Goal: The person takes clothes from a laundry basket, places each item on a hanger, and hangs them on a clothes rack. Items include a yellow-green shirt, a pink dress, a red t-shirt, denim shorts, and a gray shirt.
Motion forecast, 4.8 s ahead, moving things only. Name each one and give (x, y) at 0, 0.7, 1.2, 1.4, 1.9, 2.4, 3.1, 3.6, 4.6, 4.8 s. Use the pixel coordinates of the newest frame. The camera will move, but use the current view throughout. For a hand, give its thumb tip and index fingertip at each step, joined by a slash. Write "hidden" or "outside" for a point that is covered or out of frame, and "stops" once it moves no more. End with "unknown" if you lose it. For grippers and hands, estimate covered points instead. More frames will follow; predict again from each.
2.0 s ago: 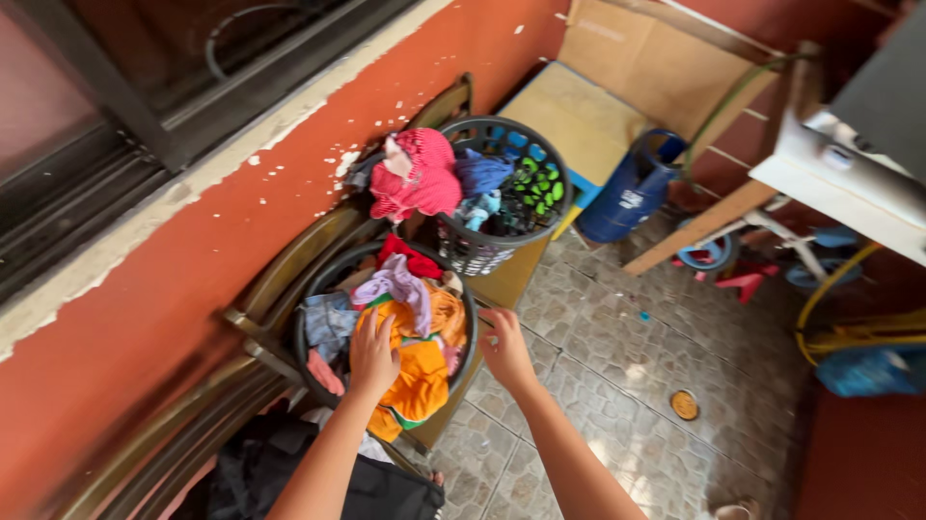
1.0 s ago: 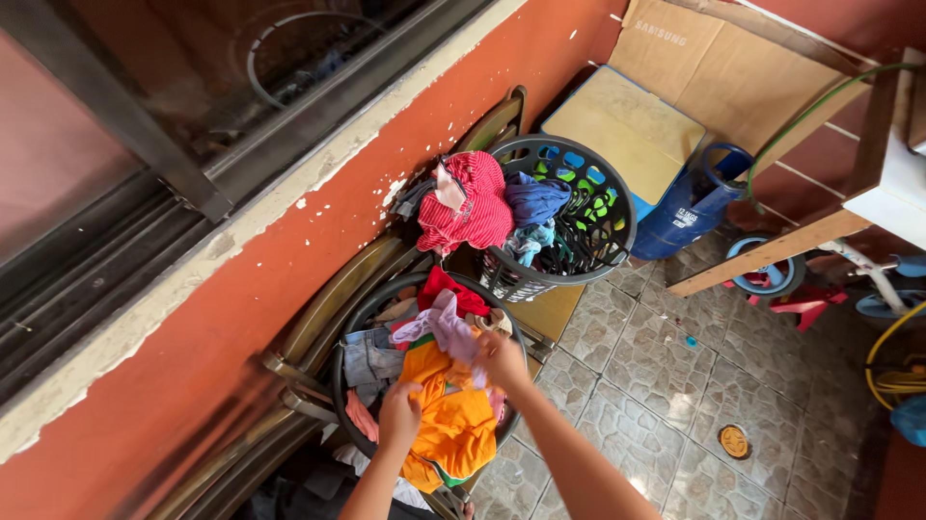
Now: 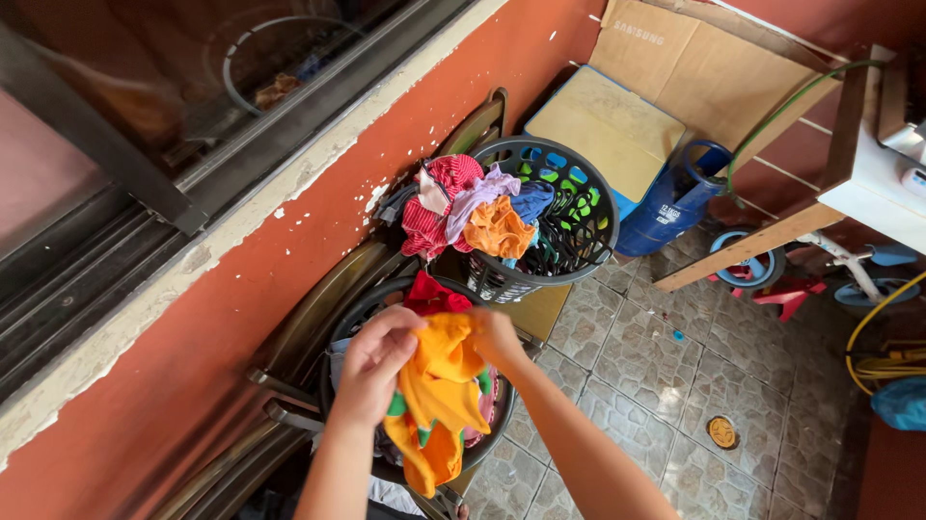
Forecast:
yellow shirt with green trim: (438, 393) (452, 380) (447, 387) (443, 394) (428, 396) (411, 394) (529, 389) (537, 345) (481, 354) (472, 333)
black plastic hanger: hidden (594, 251) (609, 225) (618, 241) (506, 374) (538, 404) (560, 327) (740, 209) (627, 413) (626, 410)
left hand: (412, 343)/(416, 330) (433, 377)/(421, 350) (433, 372)/(416, 358) (432, 368)/(425, 347) (448, 398)/(437, 400) (461, 358)/(451, 352) (558, 325)/(573, 315) (434, 245)/(448, 226) (440, 282)/(454, 229) (422, 235)/(446, 186)
right hand: (476, 338)/(464, 315) (588, 257)/(600, 247) (669, 250)/(670, 243) (688, 287)/(716, 288) (561, 425)/(555, 402) (577, 438)/(570, 438) (554, 366)/(560, 351) (651, 314)/(651, 305) (693, 466)/(668, 438) (698, 469)/(672, 432)

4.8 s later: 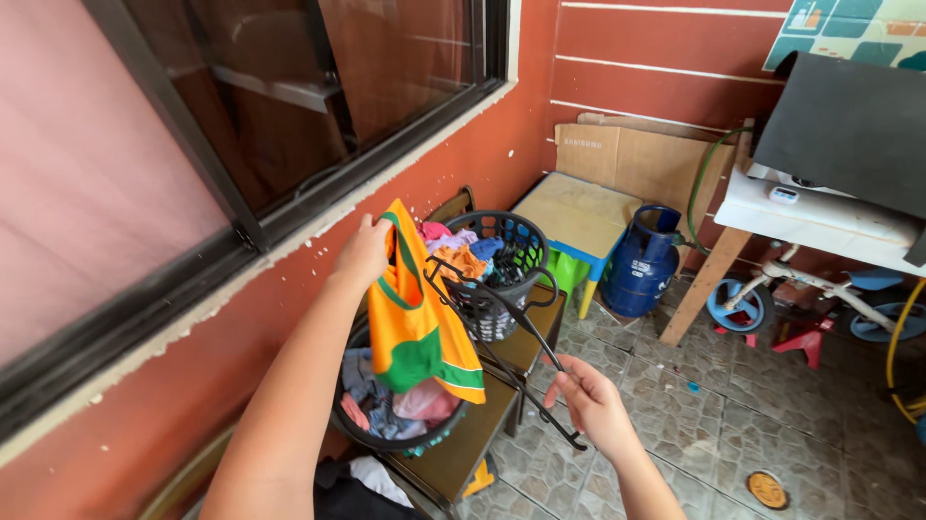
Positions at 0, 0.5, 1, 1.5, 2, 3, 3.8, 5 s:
yellow shirt with green trim: (417, 321) (395, 298) (389, 297) (403, 311) (412, 315) (435, 338) (591, 348) outside
black plastic hanger: (506, 341) (438, 298) (431, 289) (426, 293) (462, 308) (471, 263) (632, 245) outside
left hand: (376, 253)/(389, 225) (355, 224)/(371, 202) (349, 220)/(367, 204) (402, 247)/(418, 234) (397, 225)/(410, 222) (387, 265)/(396, 246) (503, 240)/(520, 225) outside
right hand: (560, 375)/(545, 358) (481, 352)/(480, 332) (480, 349)/(481, 331) (443, 314)/(439, 301) (478, 303)/(460, 306) (522, 279)/(528, 265) (723, 301)/(721, 290) outside

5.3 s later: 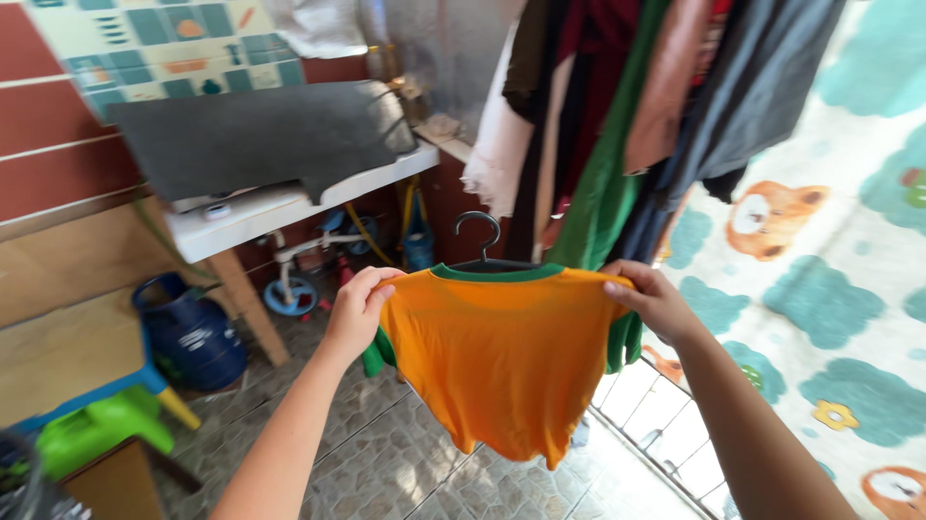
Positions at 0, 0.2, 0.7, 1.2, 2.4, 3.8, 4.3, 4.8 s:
yellow shirt with green trim: (502, 355) (559, 359) (765, 383) (889, 314) (817, 108) (697, 245) hidden hidden
black plastic hanger: (489, 263) (550, 263) (762, 244) outside outside hidden hidden hidden
left hand: (391, 287)/(398, 276) (449, 286)/(453, 274) (596, 272)/(620, 247) (706, 191)/(751, 152) (702, 145)/(757, 95) (330, 401)/(349, 350) outside outside
right hand: (605, 284)/(599, 286) (683, 292)/(668, 291) outside outside outside (404, 358)/(401, 326) outside/(194, 473) outside

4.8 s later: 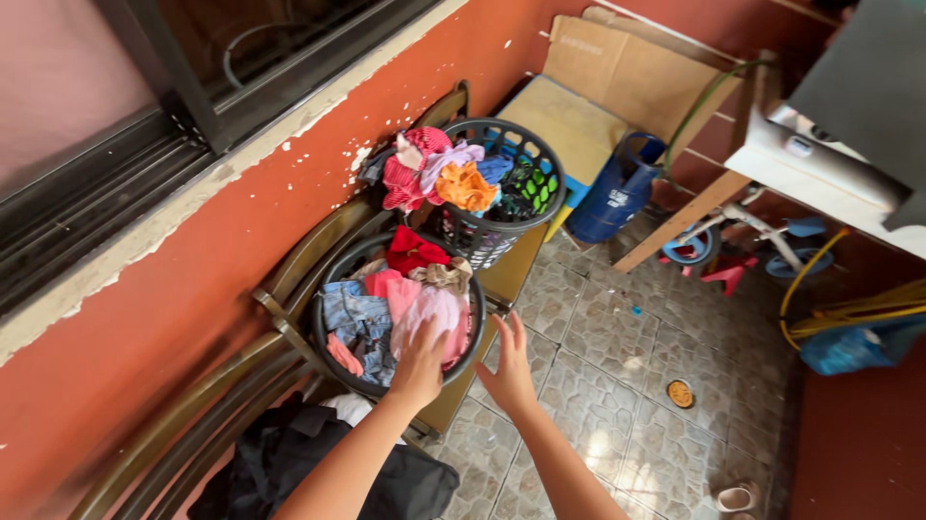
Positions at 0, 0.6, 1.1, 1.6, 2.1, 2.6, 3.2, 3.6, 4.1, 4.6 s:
pink dress: (427, 315) (433, 328) (406, 320) (380, 329) (382, 334) (379, 342) (382, 333) (378, 331) (370, 327) (373, 335)
small beige garment: (444, 276) (444, 276) (444, 276) (444, 276) (426, 262) (477, 148) (448, 176) stops
red t-shirt: (414, 251) (414, 251) (414, 251) (414, 251) (414, 251) (414, 251) (414, 251) (405, 251) (380, 233) (408, 136)
left hand: (436, 368)/(446, 330) (435, 364)/(403, 347) (370, 329)/(376, 329) (393, 360)/(380, 324) (397, 373)/(388, 341) (397, 376)/(387, 347) (391, 371)/(383, 336) (382, 376)/(376, 337) (377, 347)/(361, 315) (391, 338)/(371, 301)
right hand: (477, 364)/(496, 315) (461, 390)/(475, 340) (452, 379)/(469, 329) (450, 336)/(452, 295) (446, 272)/(453, 255) (468, 144)/(479, 106) (427, 290)/(427, 270) (428, 292)/(430, 278) (410, 250)/(408, 234) (458, 105)/(474, 63)

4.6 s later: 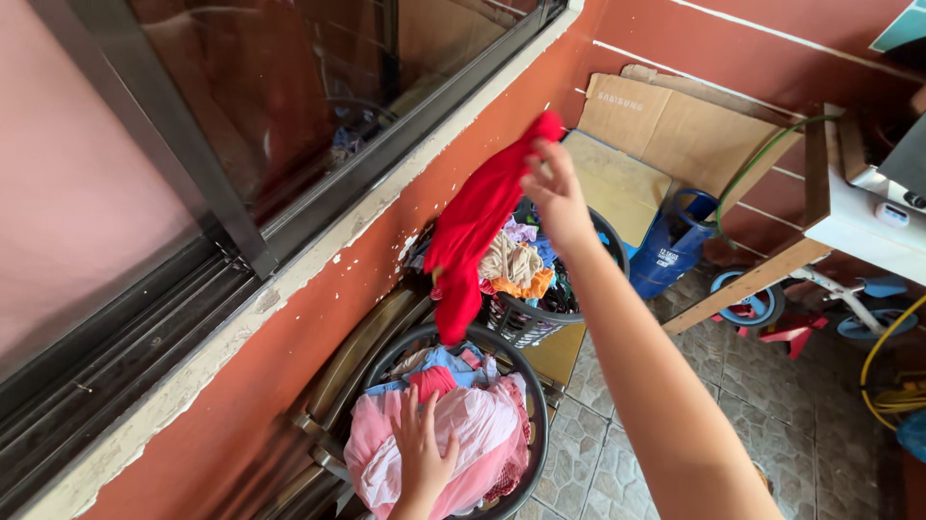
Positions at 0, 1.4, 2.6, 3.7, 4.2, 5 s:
pink dress: (441, 441) (447, 385) (468, 397) (455, 411) (464, 431) outside
black plastic hanger: hidden hidden hidden (623, 237) (543, 334) (878, 300)
left hand: (455, 432)/(433, 392) (430, 467)/(431, 440) (444, 377)/(428, 349) (476, 379)/(473, 364) (536, 445)/(539, 430) (658, 369)/(679, 348)
right hand: (527, 183)/(542, 138) (535, 427)/(536, 397) (594, 284)/(611, 268) (634, 303)/(634, 302) (560, 400)/(557, 403) (921, 442)/(909, 436)

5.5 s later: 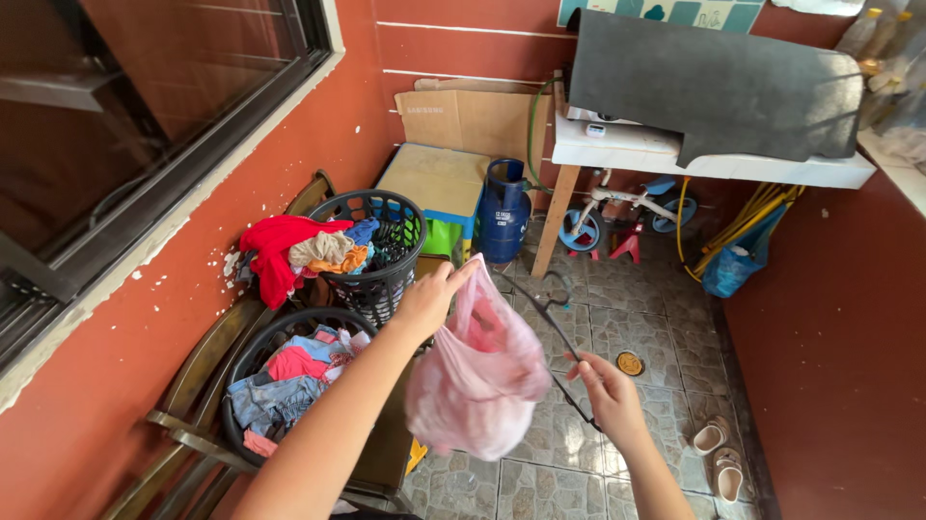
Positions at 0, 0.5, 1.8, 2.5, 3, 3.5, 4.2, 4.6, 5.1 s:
pink dress: (475, 368) (432, 342) (475, 371) (502, 403) (545, 385) (571, 400) (606, 402) (661, 414) (739, 463)
black plastic hanger: (538, 329) (518, 358) (588, 325) (549, 315) (579, 312) (614, 325) (677, 318) (731, 342) (824, 369)
left hand: (437, 296)/(476, 259) (419, 275)/(448, 254) (504, 282)/(515, 272) (449, 305)/(461, 295) (499, 303)/(512, 292) (530, 304)/(547, 295) (587, 298)/(604, 288) (644, 316)/(664, 307) (728, 338)/(743, 327)
right hand: (581, 368)/(572, 360) (572, 390)/(557, 375) (529, 371)/(520, 350) (648, 349)/(626, 325) (654, 300)/(646, 277) (734, 315)/(722, 317) (762, 331)/(750, 309) (816, 381)/(817, 370) outside

